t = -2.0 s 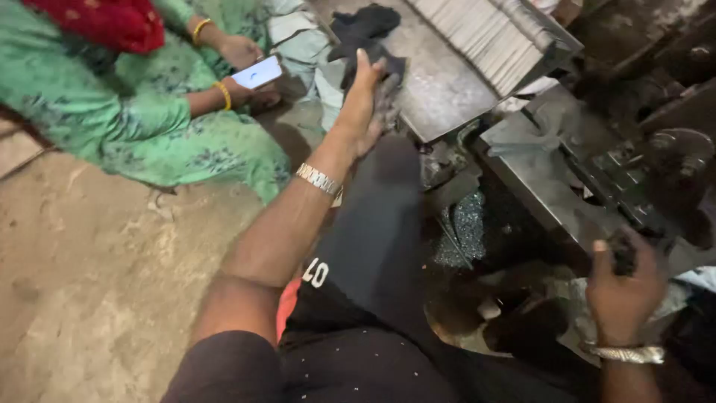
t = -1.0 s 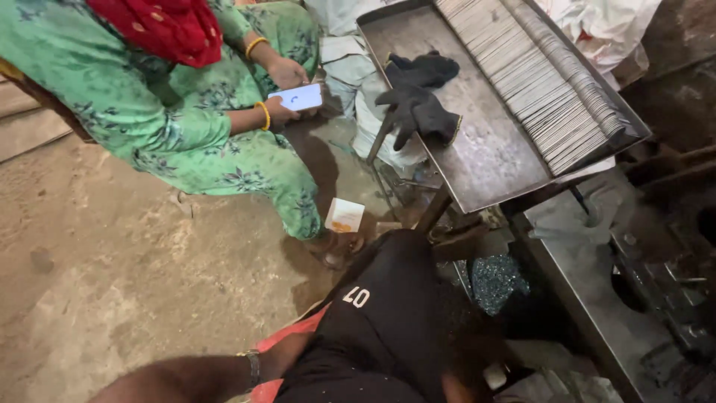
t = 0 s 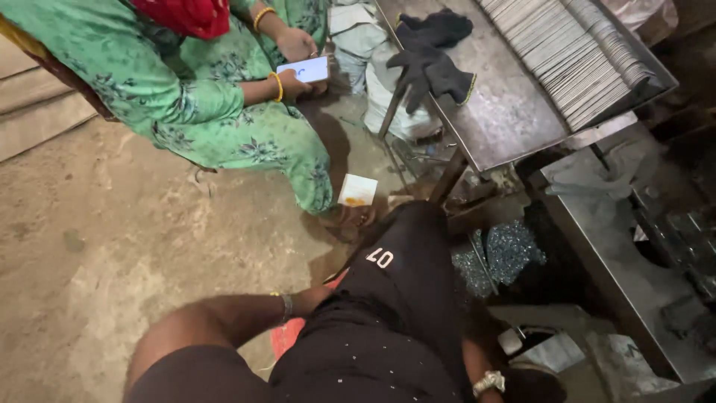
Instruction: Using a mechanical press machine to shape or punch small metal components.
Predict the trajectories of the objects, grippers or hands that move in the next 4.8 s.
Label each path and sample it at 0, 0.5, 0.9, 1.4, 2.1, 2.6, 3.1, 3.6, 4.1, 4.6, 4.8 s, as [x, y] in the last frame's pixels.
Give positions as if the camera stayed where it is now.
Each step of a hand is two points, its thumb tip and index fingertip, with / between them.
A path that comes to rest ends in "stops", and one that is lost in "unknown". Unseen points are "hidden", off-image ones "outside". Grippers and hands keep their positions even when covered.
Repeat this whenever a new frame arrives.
thick stack of metal plates: [691, 319] [691, 319] [691, 319] [634, 326] [655, 333] [659, 350] outside [703, 341] [713, 341] [706, 348] [705, 343]
left hand: [331, 305]/[335, 299] [372, 250]/[362, 242] [626, 344]/[658, 329] [604, 318]/[595, 307] [636, 332]/[673, 317] [606, 332]/[629, 332] [622, 347]/[648, 329] [652, 317]/[674, 291] [671, 291]/[666, 282] [681, 308]/[673, 295] [679, 305]/[670, 292]
right hand: [460, 346]/[453, 336] [508, 329]/[516, 317] [666, 317]/[653, 315] [656, 314]/[620, 308] [685, 308]/[667, 304] outside/[678, 331] outside [715, 331]/[699, 325] [684, 325]/[699, 309] [657, 316]/[689, 306] [663, 315]/[682, 306]

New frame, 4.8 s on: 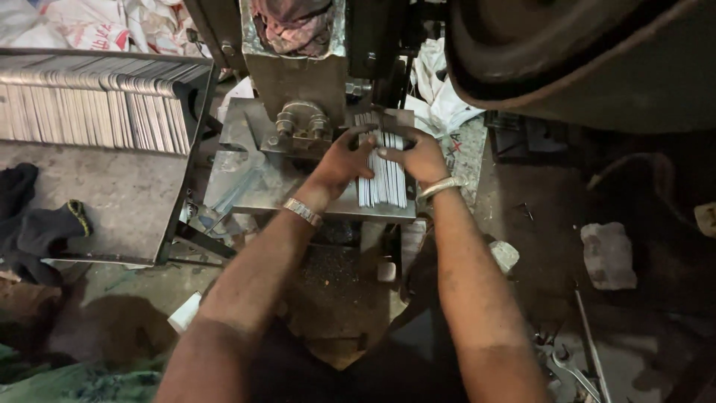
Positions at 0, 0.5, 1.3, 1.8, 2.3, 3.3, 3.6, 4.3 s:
left hand: [374, 141]/[373, 131] [376, 143]/[369, 133] [376, 142]/[384, 129] [379, 147]/[362, 137] [381, 144]/[373, 133] [344, 137]/[371, 130] [340, 271]/[342, 246] [294, 291]/[303, 296]
right hand: [379, 155]/[388, 131] [380, 153]/[391, 128] [375, 156]/[388, 133] [382, 161]/[390, 134] [387, 151]/[387, 136] [368, 149]/[402, 141] [368, 146]/[402, 141] [350, 140]/[374, 134]

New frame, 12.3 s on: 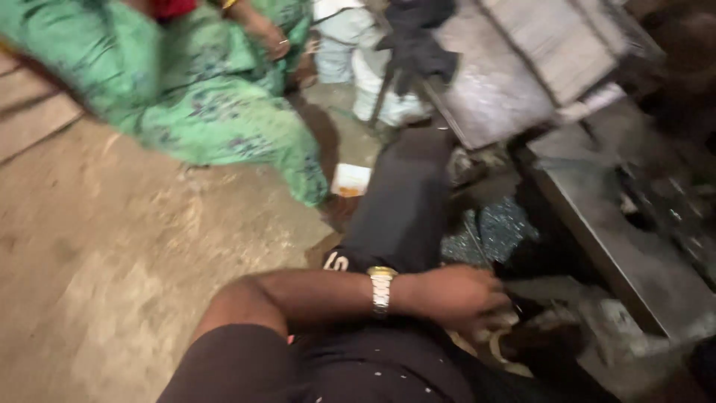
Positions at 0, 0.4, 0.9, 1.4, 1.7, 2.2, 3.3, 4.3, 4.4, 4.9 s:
small stack of curved metal plates: hidden hidden [624, 62] [605, 72] [614, 79] [531, 112] [515, 117] [601, 138] [614, 140] [580, 153]
left hand: [499, 322]/[500, 301] [575, 211]/[588, 198] [628, 79]/[631, 37] [611, 84]/[618, 59] [608, 102]/[614, 67] [530, 137]/[534, 104] [533, 135]/[544, 114] [612, 182]/[664, 154] [624, 185]/[676, 148] [595, 63]/[594, 44]

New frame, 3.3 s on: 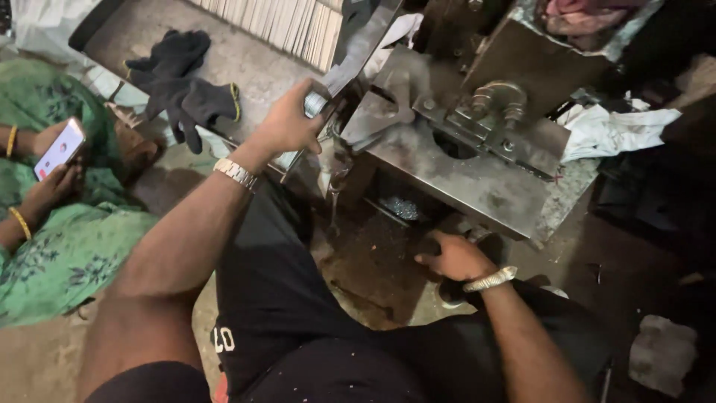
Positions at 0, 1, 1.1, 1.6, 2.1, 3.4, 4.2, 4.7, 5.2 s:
small stack of curved metal plates: [322, 101] [401, 79] [409, 77] [397, 98] [397, 98] [397, 98] hidden hidden hidden
small stack of curved metal plates: hidden hidden hidden [358, 13] [375, 16] [301, 105] [411, 61] [406, 83] [406, 83]
left hand: [329, 117]/[327, 95] [418, 117]/[436, 76] [425, 116]/[437, 69] [354, 22]/[343, 7] [374, 27]/[361, 21] [316, 112]/[314, 92] [416, 85]/[426, 56] [403, 100]/[403, 74] [400, 85]/[405, 76]
right hand: [420, 257]/[431, 232] [425, 256]/[435, 230] [426, 256]/[437, 230] [426, 257]/[434, 231] [423, 251]/[428, 228] [426, 258]/[437, 234] [430, 254]/[440, 228] [431, 258]/[441, 233] [443, 276]/[454, 250]

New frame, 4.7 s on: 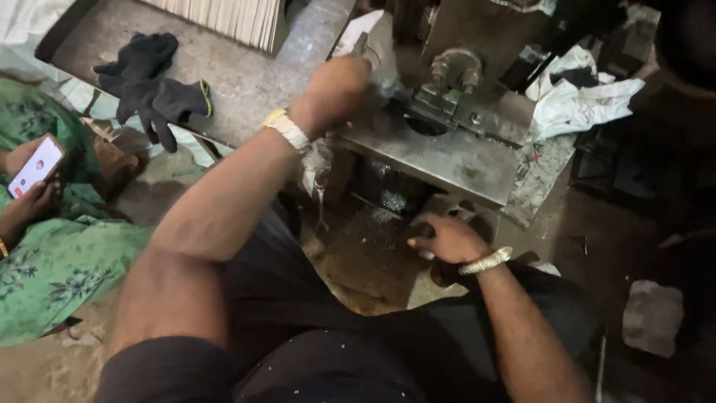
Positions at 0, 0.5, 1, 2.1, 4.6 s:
single curved metal plate: hidden [382, 41] [430, 141] [423, 144] hidden
left hand: [369, 91]/[366, 66] [363, 75]/[367, 67] [413, 180]/[426, 162] [404, 195]/[422, 171] [461, 172]/[465, 147]
right hand: [412, 243]/[420, 218] [426, 260]/[436, 235] [425, 264]/[433, 243] [410, 266]/[416, 245] [471, 152]/[467, 139]

